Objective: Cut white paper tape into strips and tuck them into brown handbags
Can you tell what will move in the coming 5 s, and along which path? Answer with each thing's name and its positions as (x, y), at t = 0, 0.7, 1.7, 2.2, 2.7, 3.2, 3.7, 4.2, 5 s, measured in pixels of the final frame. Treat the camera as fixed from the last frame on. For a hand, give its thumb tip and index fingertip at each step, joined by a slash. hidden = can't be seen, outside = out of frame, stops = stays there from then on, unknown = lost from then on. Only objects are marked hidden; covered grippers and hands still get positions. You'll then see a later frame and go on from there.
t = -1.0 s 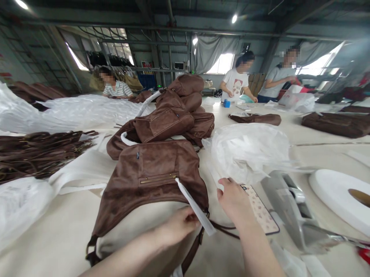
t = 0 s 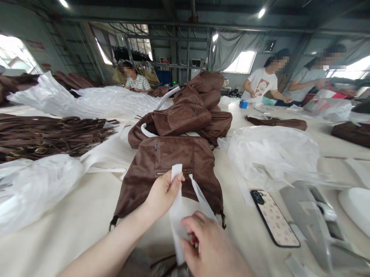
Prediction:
brown leather handbag: (172, 168) (170, 171) (169, 170) (168, 171) (178, 173) (179, 174) (181, 173) (184, 172) (181, 170)
long white paper strip: (177, 213) (150, 227) (155, 253) (166, 250) outside outside outside (170, 268) (163, 273)
left hand: (183, 176)/(183, 182) (192, 193)/(184, 199) (199, 229)/(191, 226) (206, 218)/(200, 222) (161, 268)/outside outside (187, 250)/(173, 262) (200, 233)/(174, 242) (196, 237)/(170, 246)
right hand: (193, 235)/(185, 226) (211, 234)/(200, 230) (217, 214)/(213, 222) (205, 220)/(200, 236) (214, 218)/(212, 223) (208, 216)/(202, 223) (196, 230)/(195, 245) (205, 213)/(204, 231) (210, 225)/(202, 228)

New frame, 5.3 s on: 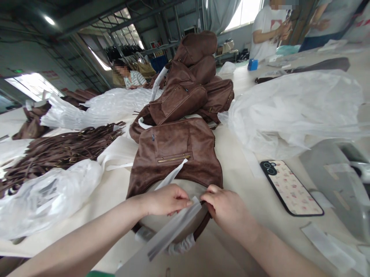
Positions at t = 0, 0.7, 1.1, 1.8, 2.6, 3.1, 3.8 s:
long white paper strip: (162, 239) (177, 222) (181, 218) (173, 213) (169, 224) (166, 224) (157, 254)
left hand: (199, 204)/(180, 211) (207, 195)/(195, 203) (212, 194)/(205, 203) (210, 190)/(201, 194) (205, 199)/(198, 202) (205, 196)/(199, 204) (193, 203)/(200, 200)
right hand: (209, 201)/(204, 206) (227, 189)/(219, 183) (226, 187)/(219, 184) (210, 198)/(212, 205) (208, 200)/(208, 202) (207, 199)/(208, 203) (207, 194)/(203, 194)

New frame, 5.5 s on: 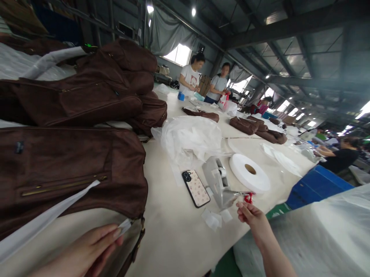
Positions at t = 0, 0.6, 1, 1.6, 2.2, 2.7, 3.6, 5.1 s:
brown leather handbag: hidden (51, 185) (49, 185) (42, 189) (46, 187) (52, 185) (61, 181) (59, 182)
long white paper strip: hidden (128, 234) outside outside outside outside (120, 232) outside
piece of clear adhesive tape: (238, 203) (128, 232) (126, 237) hidden hidden hidden hidden hidden
right hand: (239, 207)/(240, 210) (123, 235)/(124, 249) (125, 240)/(122, 249) (123, 246)/(117, 268) (121, 231)/(125, 254) (121, 207)/(117, 222) (117, 219)/(119, 229) (121, 233)/(116, 237)

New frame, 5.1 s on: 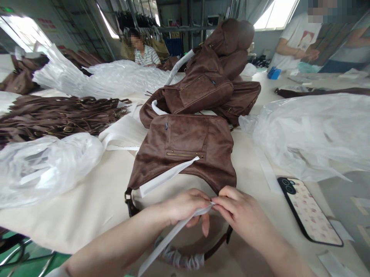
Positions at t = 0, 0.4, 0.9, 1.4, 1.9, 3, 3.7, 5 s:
brown leather handbag: (185, 150) (185, 151) (184, 152) (182, 156) (180, 161) (182, 154) stops
long white paper strip: (173, 233) (193, 203) (170, 223) stops
small white paper piece: outside outside outside outside outside outside (341, 269) outside
left hand: (210, 207)/(214, 215) (184, 164)/(190, 162) (143, 165)/(141, 169) unknown
right hand: (217, 205)/(213, 206) (226, 203)/(222, 198) (240, 182)/(239, 188) (245, 181)/(242, 187) (247, 181)/(245, 188) (242, 194)/(232, 186) outside (337, 271)/(331, 267)

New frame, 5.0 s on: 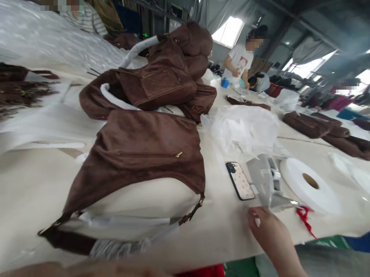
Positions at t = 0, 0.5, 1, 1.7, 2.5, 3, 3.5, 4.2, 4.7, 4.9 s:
brown leather handbag: (145, 152) (145, 152) (145, 152) (149, 158) (159, 172) (153, 161) stops
small white paper piece: (257, 222) (231, 189) (156, 168) (165, 169) (172, 196) (168, 170) (170, 174) (170, 167) (167, 166) (167, 169)
right hand: (253, 214)/(250, 213) (236, 194)/(234, 188) (174, 171)/(166, 170) (178, 162)/(176, 156) (183, 177)/(184, 181) (182, 165)/(180, 167) (179, 171)/(174, 169) (177, 179)/(171, 166) (177, 174)/(176, 175) (178, 175)/(176, 177)

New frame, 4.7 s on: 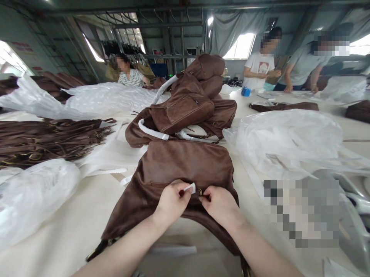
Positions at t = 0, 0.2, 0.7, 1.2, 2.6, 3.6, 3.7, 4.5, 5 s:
small white paper piece: (191, 189) (191, 192) (194, 191) (193, 189) (197, 190) (199, 190) (195, 194) (196, 192) (197, 191)
right hand: (203, 196)/(203, 198) (204, 197)/(202, 201) (199, 199)/(198, 202) (201, 199)/(194, 197) (201, 188)/(197, 192) (197, 187)/(198, 198) (196, 187)/(197, 198) outside outside

